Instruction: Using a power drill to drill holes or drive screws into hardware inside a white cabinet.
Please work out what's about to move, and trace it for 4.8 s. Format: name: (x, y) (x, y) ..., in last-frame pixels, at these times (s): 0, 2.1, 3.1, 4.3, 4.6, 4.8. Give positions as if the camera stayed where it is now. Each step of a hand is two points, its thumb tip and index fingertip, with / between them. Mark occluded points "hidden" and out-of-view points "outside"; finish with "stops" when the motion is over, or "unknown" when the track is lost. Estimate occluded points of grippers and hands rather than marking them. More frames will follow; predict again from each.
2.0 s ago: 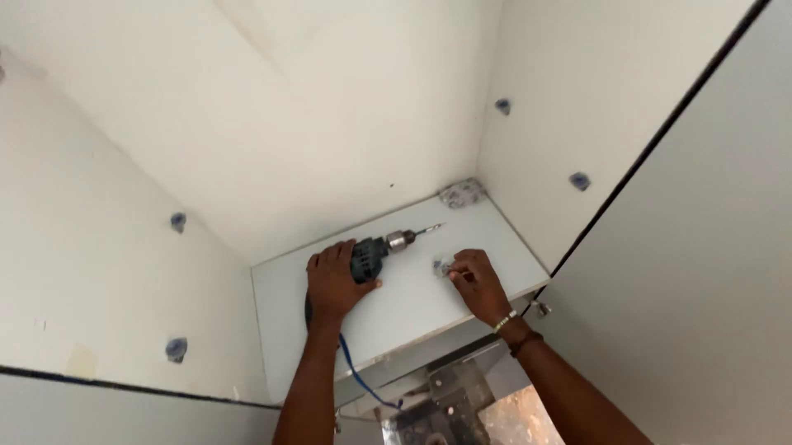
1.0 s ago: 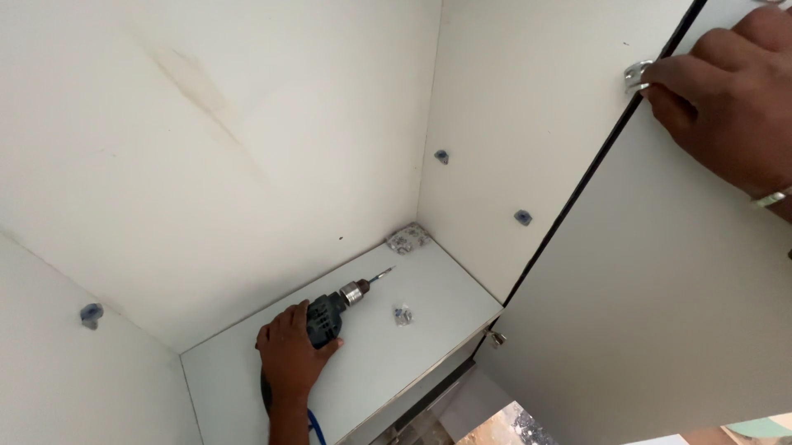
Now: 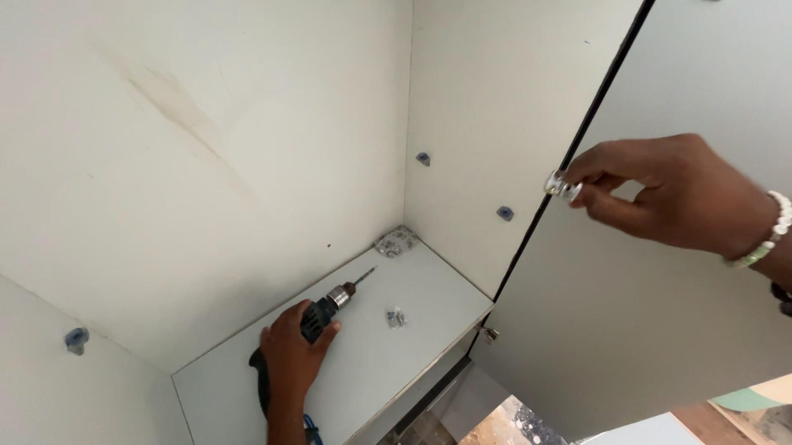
dark green corded power drill: (308, 325) (313, 340) (285, 350) (383, 240) (393, 212) (389, 209)
small metal shelf bracket: (562, 187) (619, 33) (575, 46) (570, 28) (569, 26) (562, 31)
left hand: (339, 323)/(306, 305) (319, 367)/(304, 387) (282, 396)/(281, 375) (363, 337)/(336, 264) (382, 311)/(364, 237) (385, 305)/(366, 239)
right hand: (581, 200)/(572, 176) (627, 48)/(632, 43) (599, 47)/(608, 46) (597, 41)/(601, 33) (604, 42)/(609, 38) (591, 40)/(597, 36)

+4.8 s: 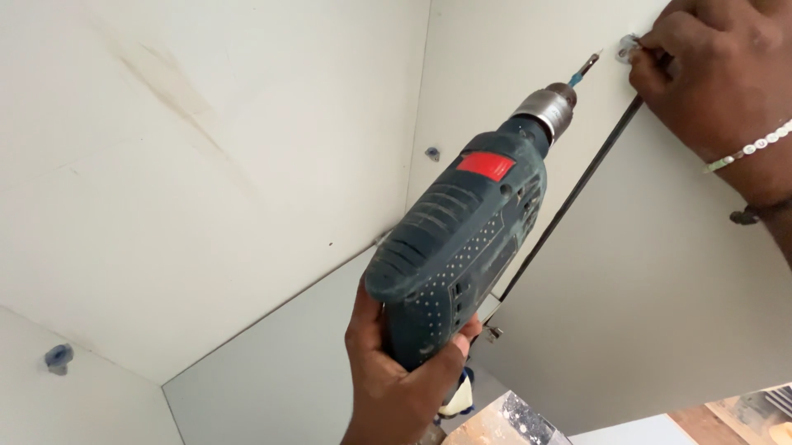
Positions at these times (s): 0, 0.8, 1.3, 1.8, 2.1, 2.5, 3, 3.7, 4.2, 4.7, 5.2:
dark green corded power drill: (458, 229) (484, 218) (489, 212) (489, 210) (490, 210) (494, 207) (496, 200) (510, 193) (512, 188) (518, 192) (504, 190)
left hand: (458, 336)/(427, 260) (476, 321)/(452, 247) (480, 313)/(455, 239) (481, 308)/(454, 234) (482, 306)/(455, 232) (483, 305)/(457, 230) (481, 292)/(449, 205) (506, 287)/(454, 191) (503, 284)/(453, 187) (503, 291)/(459, 188) (503, 281)/(455, 201)
right hand: (657, 59)/(667, 56) (670, 67)/(673, 70) (668, 67)/(676, 69) (671, 67)/(678, 66) (673, 67)/(680, 67) (671, 63)/(678, 63) (647, 56)/(661, 57) (644, 56)/(648, 56) (644, 57)/(645, 60) (644, 54)/(643, 60) (642, 61)/(642, 59)

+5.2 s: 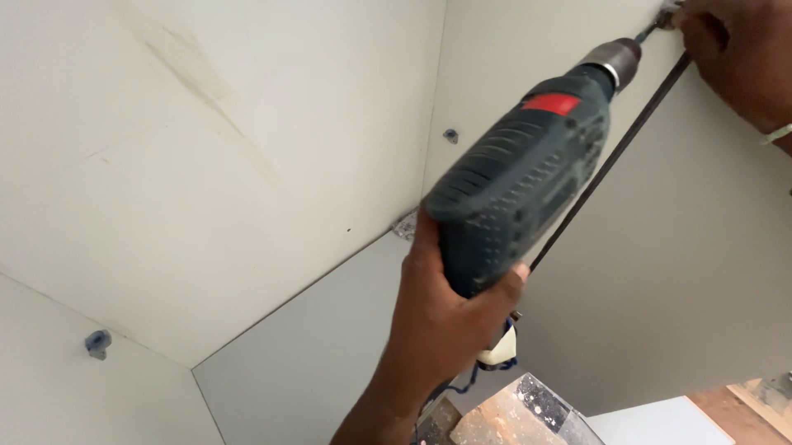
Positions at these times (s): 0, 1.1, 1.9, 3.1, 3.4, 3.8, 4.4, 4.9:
dark green corded power drill: (523, 171) (524, 175) (339, 332) (338, 323) (335, 328) (406, 350) (481, 382) (480, 354)
small metal shelf bracket: (668, 15) (666, 22) hidden hidden hidden (687, 12) stops
left hand: (521, 267)/(470, 183) (525, 267)/(480, 189) (361, 373)/(342, 353) (360, 363)/(340, 342) (361, 365)/(339, 343) (416, 404)/(397, 366) outside/(457, 393) (497, 442)/(477, 388)
right hand: (683, 21)/(684, 19) (679, 19)/(684, 14) (442, 267)/(439, 255) (414, 226)/(418, 222) (432, 229)/(435, 226) (525, 235)/(519, 236) (611, 234)/(601, 242) (684, 170)/(661, 177)

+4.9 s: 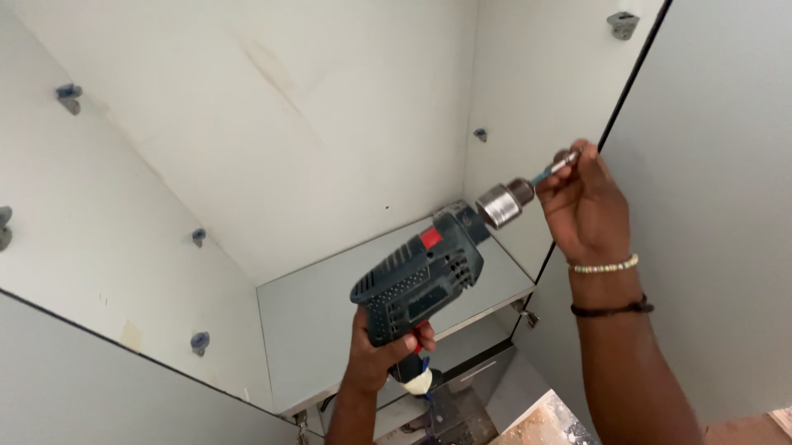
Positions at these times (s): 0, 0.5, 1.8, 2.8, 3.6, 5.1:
dark green corded power drill: (418, 277) (422, 185) (421, 148) (444, 134) (436, 197) (440, 184)
left hand: (414, 338)/(413, 304) (412, 246)/(401, 203) (415, 205)/(400, 165) (442, 202)/(413, 146) (427, 273)/(416, 228) (440, 244)/(430, 224)
right hand: (594, 147)/(579, 153) (609, 52)/(592, 46) (483, 127)/(456, 114) (508, 96)/(467, 96) (515, 92)/(498, 112) (517, 88)/(498, 103)

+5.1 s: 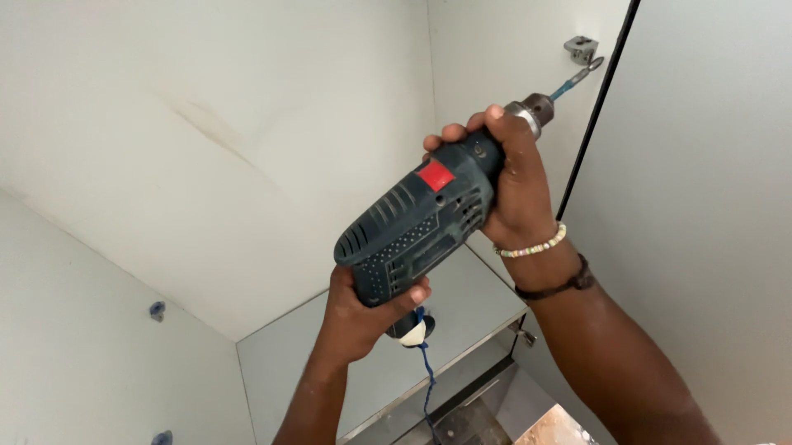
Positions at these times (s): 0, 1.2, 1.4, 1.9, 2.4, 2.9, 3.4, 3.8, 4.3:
dark green corded power drill: (417, 222) (421, 200) (405, 192) (396, 173) (395, 305) (352, 361) (338, 341) stops
left hand: (425, 287)/(413, 262) (411, 267)/(369, 176) (422, 261)/(382, 196) (396, 222)/(397, 219) (393, 354)/(394, 326) (356, 396)/(355, 383) (342, 371)/(339, 357) stops
right hand: (491, 109)/(472, 125) (516, 77)/(489, 97) (509, 68)/(477, 88) (460, 126)/(423, 114) (430, 227)/(418, 229) (372, 293)/(375, 303) (407, 305)/(406, 309) (448, 293)/(448, 287) (435, 251)/(435, 240)

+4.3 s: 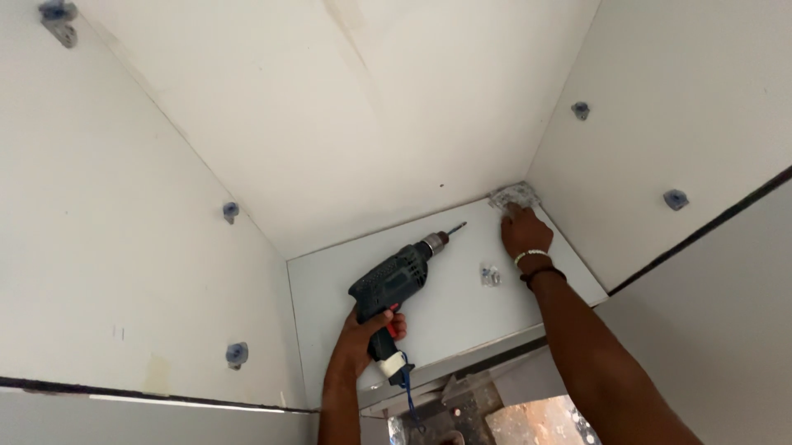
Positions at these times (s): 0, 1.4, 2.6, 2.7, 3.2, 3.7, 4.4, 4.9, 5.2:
small metal shelf bracket: (491, 276) (491, 276) (491, 276) (491, 276) (491, 276) (487, 279) (497, 279) (498, 281) (511, 278)
left hand: (390, 311)/(390, 304) (388, 323)/(387, 300) (387, 311)/(389, 302) (385, 307)/(390, 305) (395, 316)/(370, 310) (453, 304)/(441, 282) (502, 281)/(493, 280) (495, 285)/(497, 277) (487, 278)/(486, 273)
right hand: (508, 217)/(509, 205) (510, 217)/(501, 216) (490, 231)/(484, 233) (489, 235)/(484, 238) (507, 261)/(512, 251) (496, 288)/(502, 280) (505, 282)/(509, 282) (508, 276)/(511, 269) (513, 282)/(510, 274)

